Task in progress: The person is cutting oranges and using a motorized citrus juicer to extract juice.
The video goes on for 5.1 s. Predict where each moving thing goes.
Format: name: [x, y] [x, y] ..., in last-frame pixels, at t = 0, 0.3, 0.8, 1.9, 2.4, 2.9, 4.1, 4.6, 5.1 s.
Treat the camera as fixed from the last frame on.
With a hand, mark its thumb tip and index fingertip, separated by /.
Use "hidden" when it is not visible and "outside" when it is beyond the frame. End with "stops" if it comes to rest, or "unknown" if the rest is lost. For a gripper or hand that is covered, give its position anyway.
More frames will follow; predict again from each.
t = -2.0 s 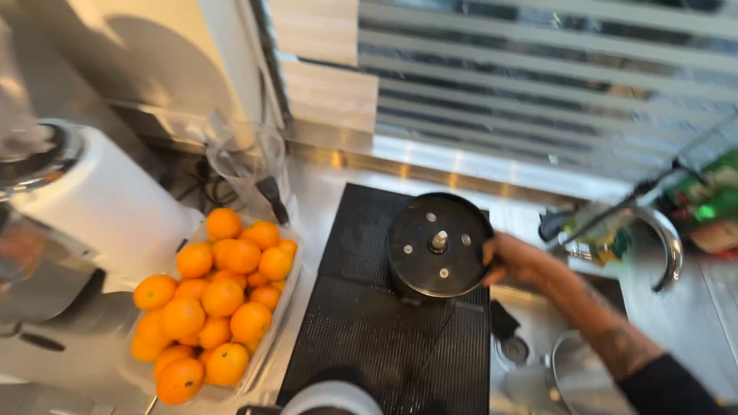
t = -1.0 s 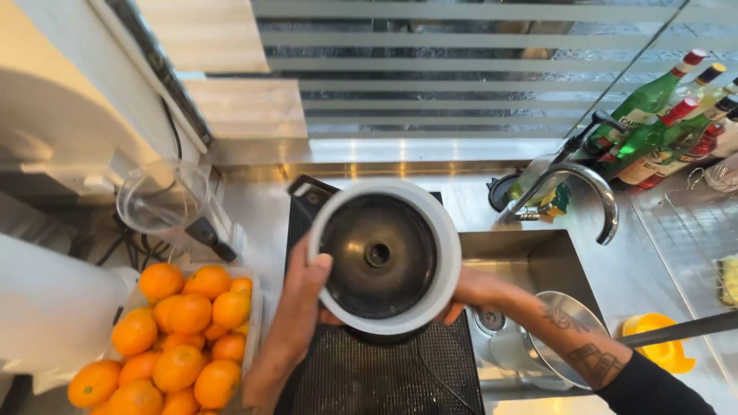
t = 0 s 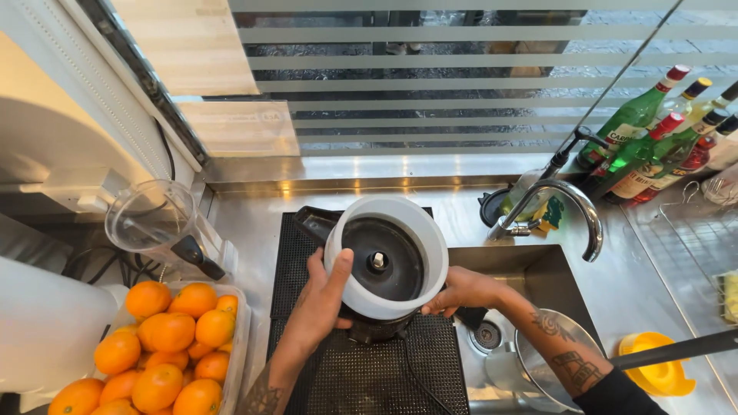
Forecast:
black juicer motor base: [378, 319] [376, 318] [369, 335] [386, 303] stops
white-rimmed juicer bowl with spout: [383, 258] [383, 257] [378, 274] [390, 270] stops
black power cord with plug: [417, 378] [417, 378] hidden [302, 360] [334, 390] outside [139, 243] [175, 269] [201, 270]
left hand: [348, 250]/[324, 246] [341, 285]/[300, 264] [297, 302]/[319, 273] outside unknown
right hand: [426, 310]/[422, 297] [434, 258]/[423, 238] [427, 284]/[409, 282] unknown

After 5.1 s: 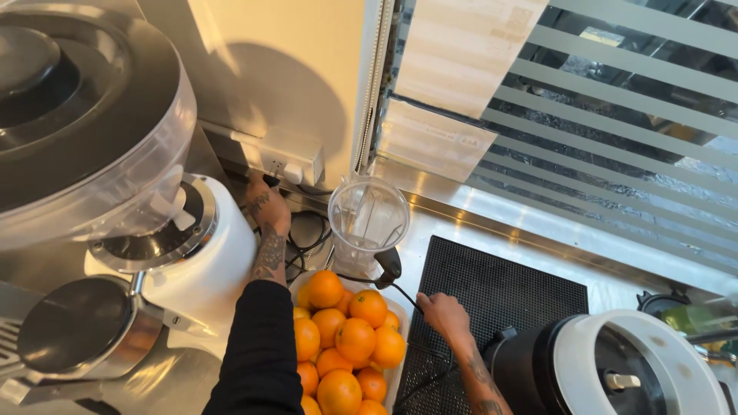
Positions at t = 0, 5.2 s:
black power cord with plug: [369, 280] [367, 398]
right hand: [419, 300]/[424, 304] outside

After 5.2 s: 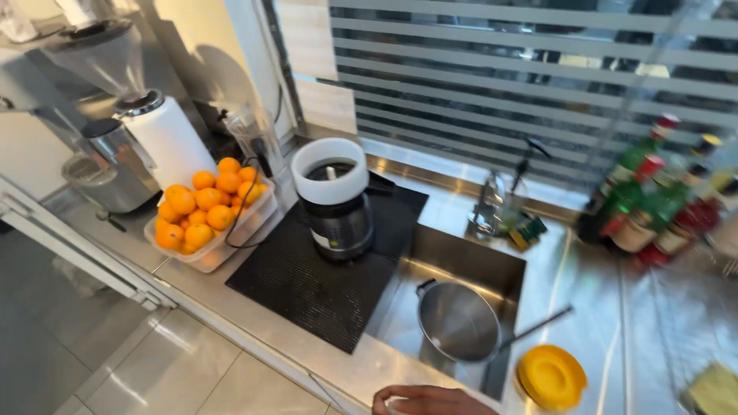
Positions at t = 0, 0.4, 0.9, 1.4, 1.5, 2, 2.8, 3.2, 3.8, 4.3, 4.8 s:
black juicer motor base: [339, 225] [339, 225] [339, 225] [339, 225] [339, 225] [332, 227] [324, 208] [331, 205] [341, 201] [365, 213] [369, 220]
white-rimmed juicer bowl with spout: [330, 172] [330, 172] [330, 172] [330, 172] [330, 172] [355, 190] [337, 161] [339, 158] [340, 154] [362, 163] [360, 163]
cream ribbed reamer cone: [394, 403] [304, 154] [299, 146] [303, 151] [296, 144] [346, 181] [332, 158] [337, 158] [343, 156] [364, 169] [363, 171]
right hand: outside/[420, 399] [326, 185]/[324, 157] [325, 166]/[316, 153] [317, 179]/[328, 164] [315, 166]/[327, 151] [390, 221]/[387, 218] [368, 199]/[372, 200] [342, 231]/[376, 229] [338, 199]/[385, 174] [352, 215]/[398, 203] [444, 347]/[451, 362]

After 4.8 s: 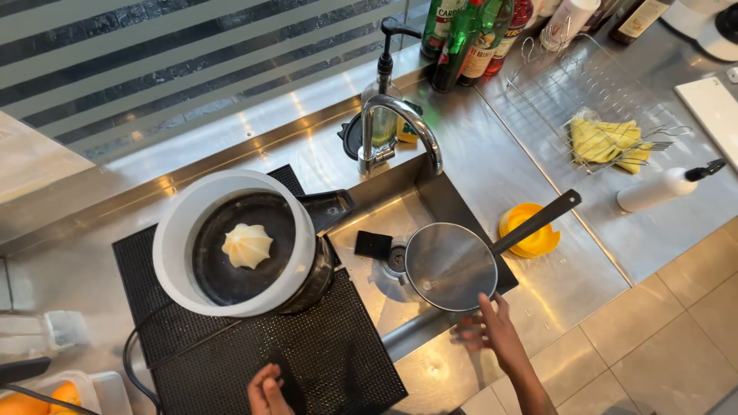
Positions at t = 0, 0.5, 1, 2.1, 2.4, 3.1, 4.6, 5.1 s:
conical metal strainer with long handle: [451, 266] [389, 246] [451, 258] [375, 238] [373, 237] [364, 238] hidden hidden
clear plastic jug: [398, 282] [408, 287] [425, 290] [392, 278] [391, 277] [377, 284] hidden hidden
left hand: [267, 378]/[266, 366] [355, 360]/[350, 351] [447, 299]/[416, 262] [391, 267]/[357, 273] [386, 266]/[354, 267] [397, 289]/[370, 283] unknown
right hand: [479, 299]/[485, 299] [424, 257]/[425, 247] [474, 274]/[477, 259] [410, 227]/[405, 210] [399, 230]/[400, 209] [491, 299]/[490, 276] outside outside

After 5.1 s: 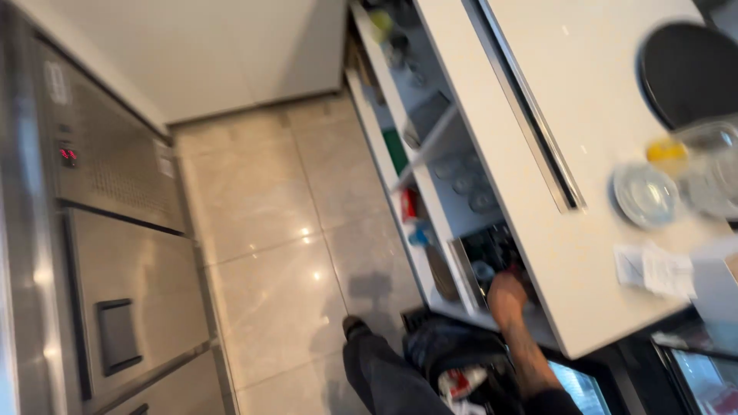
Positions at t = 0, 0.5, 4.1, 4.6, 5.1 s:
green cutting board: [395, 151] [395, 151] hidden outside outside
right hand: [497, 287]/[501, 286] outside unknown

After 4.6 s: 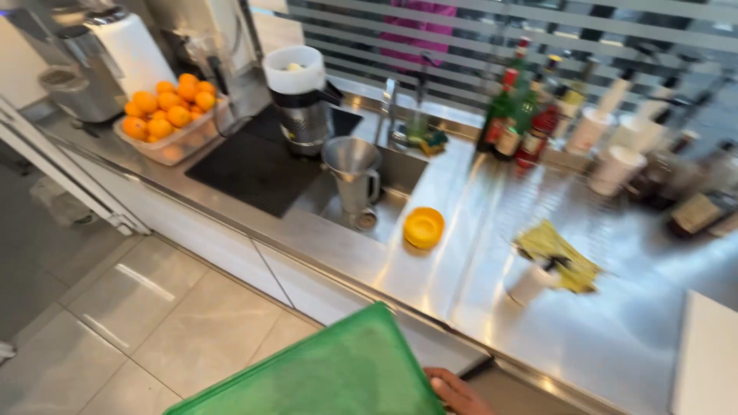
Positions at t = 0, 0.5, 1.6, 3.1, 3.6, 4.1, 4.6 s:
small black-handled knife: hidden [220, 248] [224, 164] [219, 154] [233, 166] [249, 183] [248, 163]
green cutting board: [329, 375] [293, 245] [224, 154] stops
right hand: [434, 383]/[427, 372] [369, 252]/[366, 254] [215, 178]/[221, 180] [213, 163]/[215, 167] [226, 176]/[230, 179] [242, 198]/[249, 194] [241, 176]/[244, 181]

